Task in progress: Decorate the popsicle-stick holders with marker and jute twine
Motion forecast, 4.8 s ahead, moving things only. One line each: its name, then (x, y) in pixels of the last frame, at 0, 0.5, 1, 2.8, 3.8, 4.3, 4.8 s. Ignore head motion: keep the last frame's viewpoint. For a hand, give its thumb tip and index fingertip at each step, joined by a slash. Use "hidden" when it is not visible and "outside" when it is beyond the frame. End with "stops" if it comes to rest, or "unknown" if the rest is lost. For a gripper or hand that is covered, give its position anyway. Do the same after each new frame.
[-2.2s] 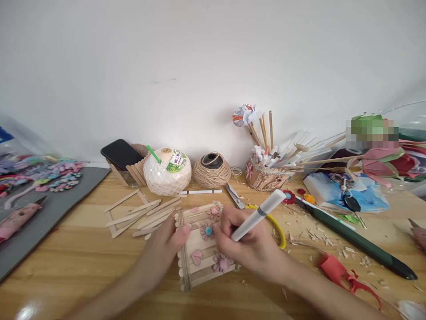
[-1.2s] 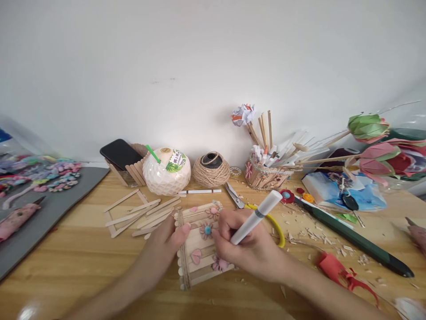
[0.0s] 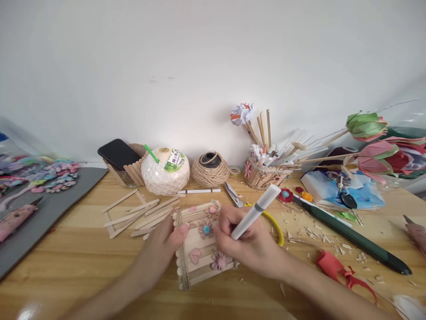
popsicle-stick holder with flower decorations: (204, 244) (204, 245) (204, 245) hidden (204, 244) (204, 243) (199, 232)
white marker with gray band: (255, 212) (256, 214) (256, 214) (257, 215) (253, 204) (254, 201) (284, 216)
right hand: (217, 235)/(233, 241) (217, 234)/(235, 242) (218, 235)/(235, 242) (217, 236)/(236, 243) (216, 227)/(236, 234) (210, 222)/(232, 226) (253, 189)/(241, 191)

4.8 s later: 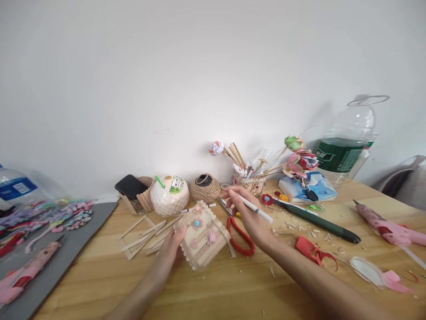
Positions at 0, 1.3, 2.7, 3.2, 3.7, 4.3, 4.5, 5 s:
popsicle-stick holder with flower decorations: (202, 235) (203, 222) (209, 215) (213, 208) (213, 210) (214, 220) stops
white marker with gray band: (251, 206) (241, 241) (248, 226) (246, 216) (263, 213) (287, 209) (320, 215) (341, 249)
left hand: (186, 222)/(193, 217) (194, 240)/(194, 218) (200, 237)/(197, 214) (206, 221)/(200, 203) (213, 231)/(205, 208) (209, 250)/(205, 219) (191, 222)/(189, 208) (180, 219)/(178, 216)
right hand: (229, 192)/(225, 197) (218, 258)/(223, 220) (235, 247)/(229, 217) (241, 228)/(232, 209) unknown

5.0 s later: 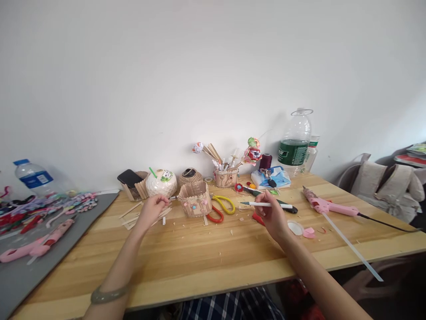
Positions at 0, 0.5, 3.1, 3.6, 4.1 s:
white marker with gray band: (266, 205) (258, 211) hidden (266, 188) (259, 187)
left hand: (169, 199)/(168, 198) (169, 217)/(167, 218) unknown
right hand: (265, 191)/(259, 203) (251, 200)/(252, 211) unknown

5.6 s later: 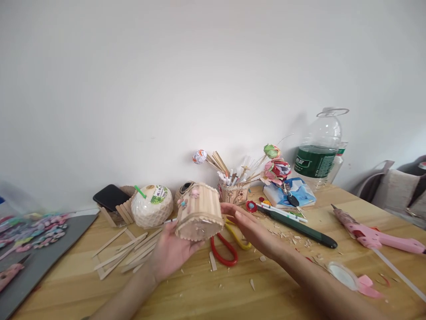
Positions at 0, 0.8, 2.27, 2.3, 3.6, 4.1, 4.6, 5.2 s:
popsicle-stick holder with flower decorations: (198, 213) (195, 218) (206, 223) (206, 223) (196, 218) (198, 226) (200, 230) (201, 229)
scissors with red and yellow handles: (226, 242) (226, 242) (226, 242) (226, 242) (220, 237) (235, 222) (244, 216) (250, 216)
left hand: (181, 217)/(198, 216) (178, 217)/(205, 224) (194, 240)/(187, 218) (194, 240)/(187, 218) (192, 230)/(183, 216) (197, 242)/(189, 219) (198, 258)/(195, 226) (183, 231)/(188, 210)
right hand: (233, 214)/(218, 207) (224, 237)/(219, 220) (222, 240)/(222, 214) (222, 240)/(222, 214) (220, 250)/(221, 239) (243, 228)/(237, 227) (238, 227)/(229, 219) (232, 249)/(219, 217)

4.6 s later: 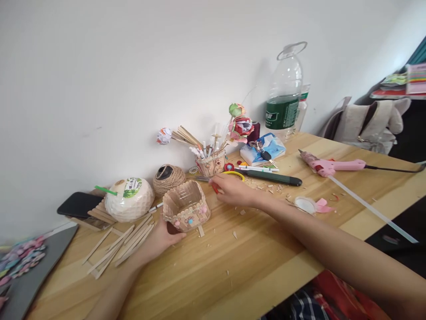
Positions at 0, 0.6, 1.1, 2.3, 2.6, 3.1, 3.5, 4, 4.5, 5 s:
popsicle-stick holder with flower decorations: (186, 206) (187, 205) (190, 203) (180, 201) (175, 178) (171, 186) (190, 197) (193, 204) (194, 204) (195, 201)
white marker with gray band: (257, 169) (257, 169) (257, 169) (257, 169) (257, 169) (257, 169) (257, 169) (257, 169) (249, 167) (235, 165)
left hand: (186, 230)/(180, 204) (161, 213)/(163, 192) (162, 205)/(170, 206) (167, 185)/(167, 192) (162, 166)/(161, 172) (160, 171)/(161, 178) (178, 181)/(181, 190) (181, 184)/(186, 187) (176, 179)/(186, 187) (179, 180)/(186, 193)
right hand: (220, 193)/(210, 188) (216, 212)/(199, 190) (207, 212)/(198, 181) (222, 180)/(215, 180) (213, 210)/(207, 209) (205, 236)/(207, 225) (219, 196)/(220, 199) (255, 157)/(255, 164) (262, 167)/(263, 170) (243, 168)/(239, 170)

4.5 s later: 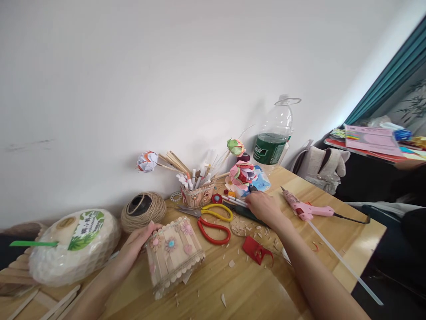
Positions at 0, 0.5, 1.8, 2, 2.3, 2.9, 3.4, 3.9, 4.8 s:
popsicle-stick holder with flower decorations: (174, 254) (177, 257) (181, 285) (181, 285) (181, 285) (180, 288) (180, 288) (181, 283) (178, 284)
white marker with gray band: (236, 201) (225, 203) (223, 222) (223, 222) (223, 226) (223, 226) (222, 225) (223, 221) (220, 221)
left hand: (154, 221)/(164, 226) (159, 226)/(165, 241) (166, 254)/(167, 268) (166, 253)/(167, 267) (166, 254)/(165, 269) (166, 254)/(163, 272) (166, 256)/(163, 272) (169, 250)/(164, 270) (172, 250)/(167, 278)
right hand: (249, 203)/(249, 206) (233, 209)/(229, 210) (212, 220)/(213, 232) (213, 222)/(216, 233) (210, 224)/(217, 238) (208, 225)/(218, 238) (208, 230)/(216, 237) (209, 226)/(213, 232) (206, 223)/(210, 230)

